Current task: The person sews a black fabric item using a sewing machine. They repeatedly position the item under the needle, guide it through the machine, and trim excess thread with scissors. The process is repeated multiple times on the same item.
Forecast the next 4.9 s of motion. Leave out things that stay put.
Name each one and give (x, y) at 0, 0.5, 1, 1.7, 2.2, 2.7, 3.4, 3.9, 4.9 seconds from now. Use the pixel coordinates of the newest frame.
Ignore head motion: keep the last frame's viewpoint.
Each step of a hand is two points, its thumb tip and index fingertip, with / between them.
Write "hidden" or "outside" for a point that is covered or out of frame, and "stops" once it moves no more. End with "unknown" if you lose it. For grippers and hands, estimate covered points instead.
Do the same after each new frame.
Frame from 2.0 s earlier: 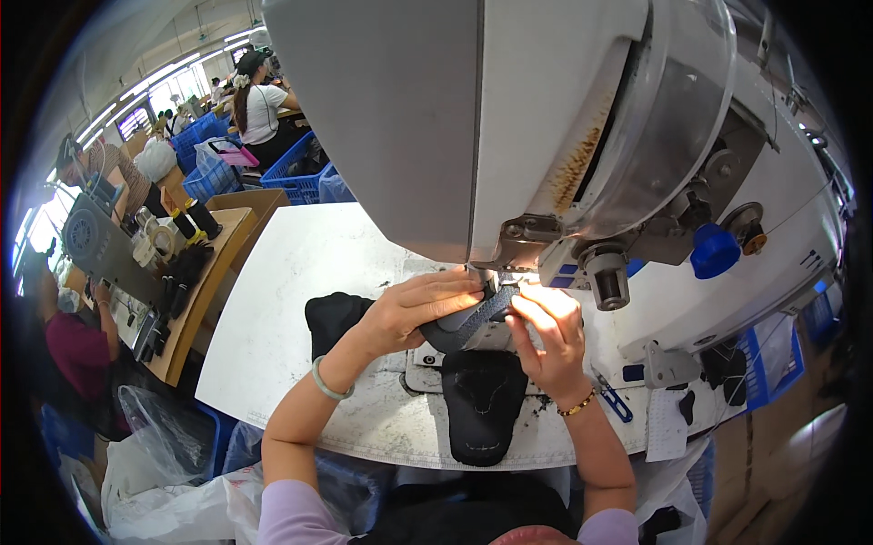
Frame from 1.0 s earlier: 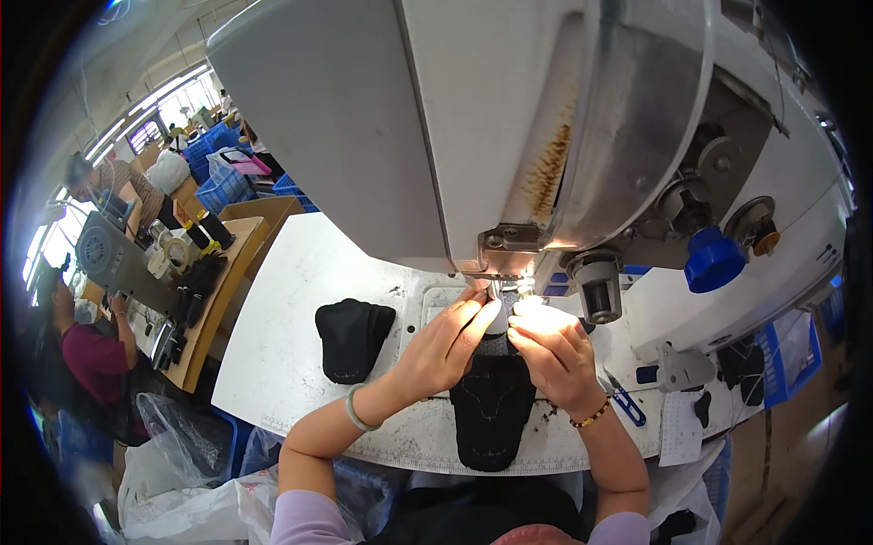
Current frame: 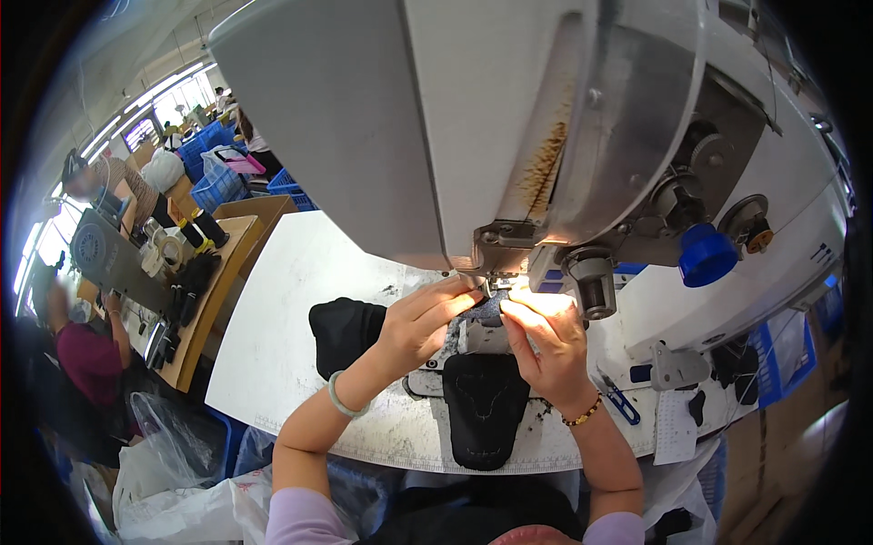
black mesh shoe tongue with patch: (484, 308) (492, 305) (462, 330) (477, 334) (493, 341) (491, 330) (482, 318) (426, 290) (341, 339)
left hand: (445, 310)/(470, 296) (465, 330)/(479, 307) (453, 301)/(464, 284) (467, 320)/(471, 302) (497, 331)/(496, 323) (484, 305)/(479, 294) (458, 293)/(471, 288) (405, 265)/(413, 261) (469, 391)/(456, 372)
right hand: (505, 324)/(505, 307) (507, 320)/(510, 304) (497, 348)/(494, 334) (518, 345)/(506, 330) (527, 346)/(530, 320) (548, 333)/(527, 315) (536, 330)/(532, 319) (575, 325)/(580, 309) (577, 323)/(584, 309)

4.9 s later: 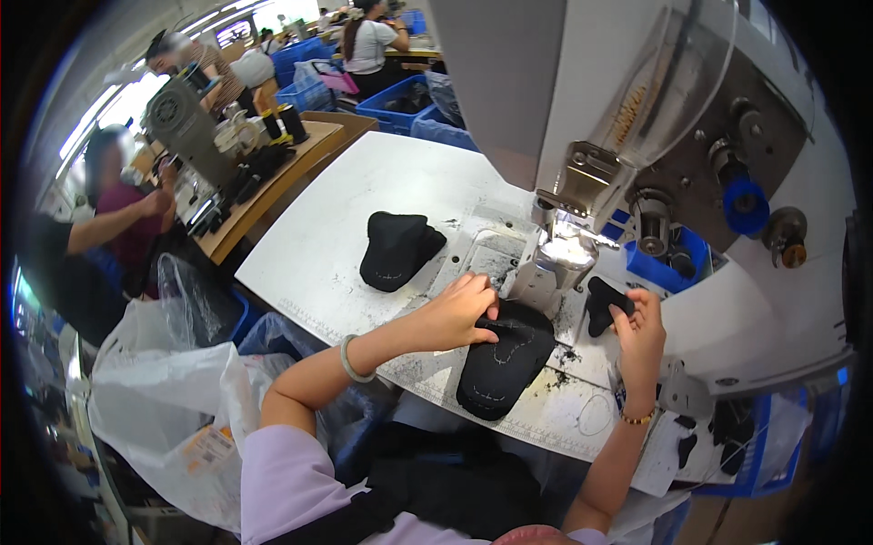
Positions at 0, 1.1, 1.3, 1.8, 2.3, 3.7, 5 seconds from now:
black mesh shoe tongue: (505, 357) (659, 375) (622, 401) (490, 366) (499, 313) (547, 234) (548, 232)
small black T-shaped patch: (606, 304) (596, 331) (570, 342) (504, 322) (510, 299) (536, 239) (530, 239)
left hand: (494, 337)/(489, 315) (595, 325)/(600, 324) (568, 333)/(574, 331) (505, 316)/(517, 316) (507, 287)/(521, 288) (530, 226)/(538, 235) (527, 231)/(535, 229)
right hand: (613, 311)/(624, 301) (614, 322)/(619, 336) (592, 329)/(600, 346) (530, 311)/(546, 332) (561, 315)/(579, 320) (543, 300)/(544, 260) (568, 310)/(557, 277)

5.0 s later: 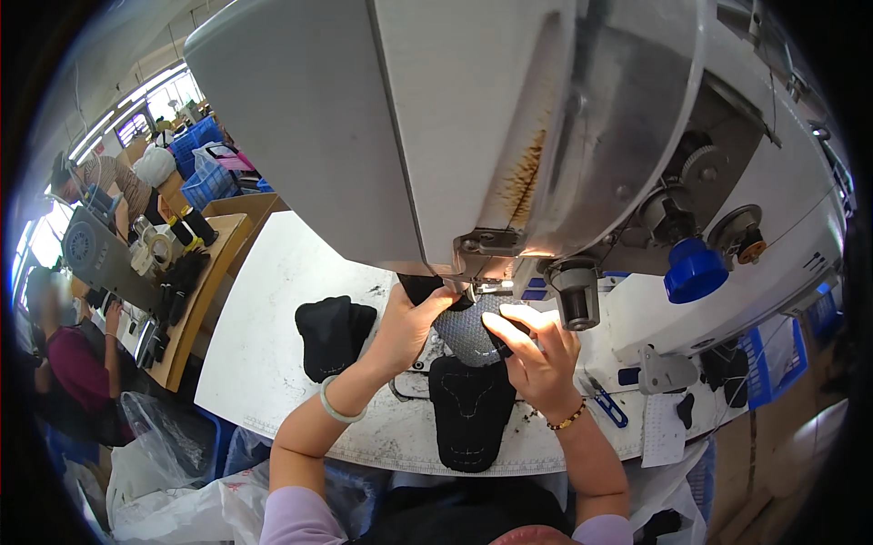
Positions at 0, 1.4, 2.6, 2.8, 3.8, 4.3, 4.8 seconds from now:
small black T-shaped patch: (454, 298) (438, 310) (466, 327) (465, 325) (480, 324) (487, 320) (471, 304)
left hand: (450, 288)/(457, 281) (465, 303)/(466, 307) (464, 313)/(465, 302) (469, 314)/(465, 302) (460, 344)/(475, 327) (463, 336)/(477, 319) (450, 320)/(458, 305)
right hand: (518, 347)/(495, 322) (536, 308)/(530, 289) (518, 340)/(514, 326) (505, 349)/(501, 332) (511, 342)/(504, 334) (521, 335)/(515, 329) (494, 339)/(483, 322)

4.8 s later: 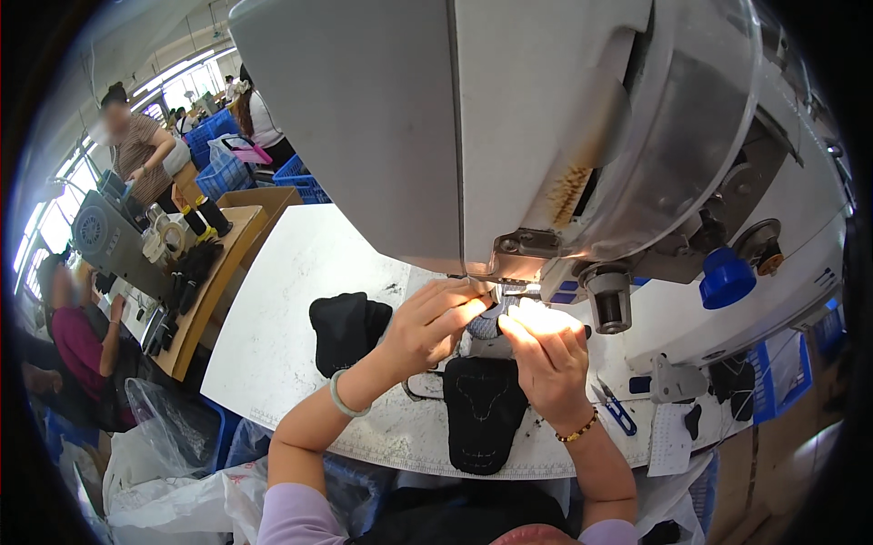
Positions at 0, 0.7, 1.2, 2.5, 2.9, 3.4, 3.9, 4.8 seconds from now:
black mesh shoe tongue: (488, 316) (494, 313) (494, 312) (496, 336) (496, 341) (492, 328) (490, 314) (497, 314)
small black T-shaped patch: (491, 305) (490, 300) (491, 302) (491, 330) (498, 332) (492, 316) (489, 301) (491, 311)
left hand: (468, 321)/(478, 306) (461, 311)/(481, 298) (462, 320)/(478, 303) (460, 350)/(483, 317) (466, 356)/(491, 315) (465, 329)/(486, 302) (457, 313)/(478, 293) (458, 327)/(477, 304)
right hand: (512, 342)/(502, 324) (514, 329)/(517, 307) (506, 342)/(508, 329) (495, 366)/(498, 353) (517, 361)/(515, 349) (519, 339)/(512, 330) (521, 329)/(518, 315) (513, 331)/(514, 311)

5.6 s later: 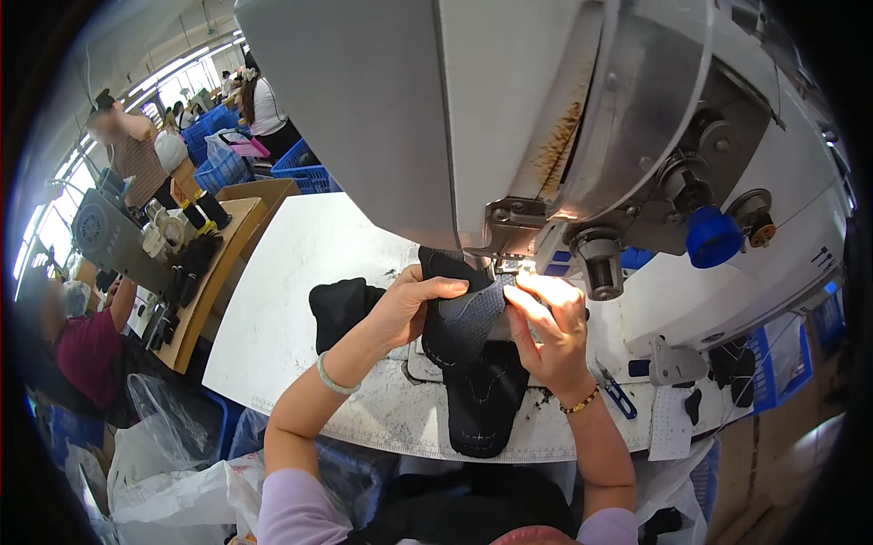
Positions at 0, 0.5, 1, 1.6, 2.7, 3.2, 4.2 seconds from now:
black mesh shoe tongue: (461, 308) (463, 317) (481, 321) (498, 320) (478, 303) (365, 282) (342, 320)
small black T-shaped patch: (460, 296) (464, 303) (470, 308) (479, 304) (468, 279) (367, 272) (341, 307)
left hand: (453, 288)/(467, 272) (462, 291)/(473, 278) (467, 301)/(474, 288) (487, 305)/(489, 291) (458, 272)/(472, 263) (347, 266)/(358, 264) (467, 380)/(458, 354)
right hand: (509, 314)/(506, 292) (506, 336)/(490, 320) (521, 335)/(511, 312) (533, 324)/(531, 299) (538, 313)/(540, 308) (579, 281)/(590, 259) (571, 324)/(576, 307)

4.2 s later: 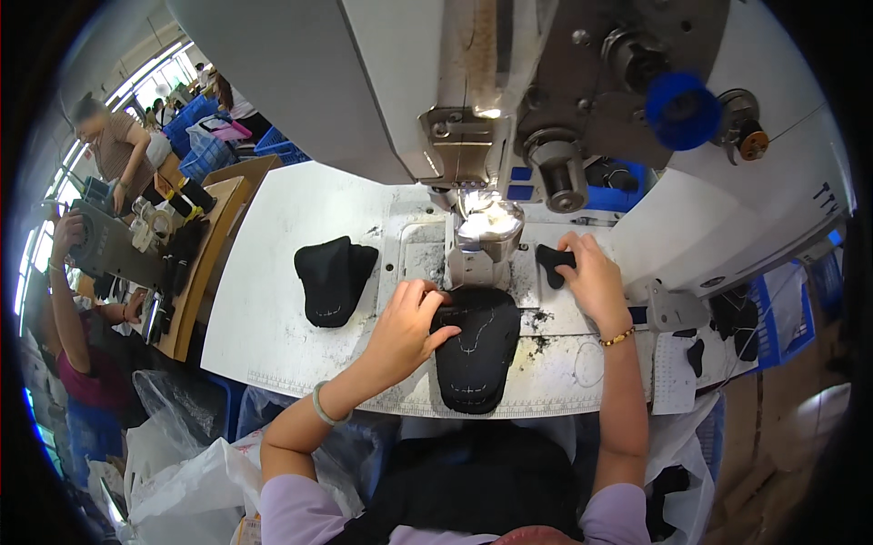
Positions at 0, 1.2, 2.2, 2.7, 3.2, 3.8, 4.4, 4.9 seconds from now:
black mesh shoe tongue: (476, 347) (457, 308) (456, 312) (445, 256) (453, 251) (445, 243) (445, 238) (447, 234)
small black T-shaped patch: (552, 263) (466, 279) (463, 287) (439, 226) (444, 217) stops
left hand: (456, 331)/(444, 305) (466, 280)/(478, 278) (457, 274)/(470, 270) (431, 212)/(447, 211) (442, 207)/(456, 201) (446, 213)/(458, 205) (443, 205)/(458, 204) (442, 214)/(458, 208)
right hand: (562, 269)/(566, 252) (487, 277)/(515, 265) (510, 312)/(494, 313) (486, 277)/(466, 243) (487, 279)/(470, 240) (489, 274)/(473, 242) (509, 261)/(485, 242) (509, 263)/(492, 234)

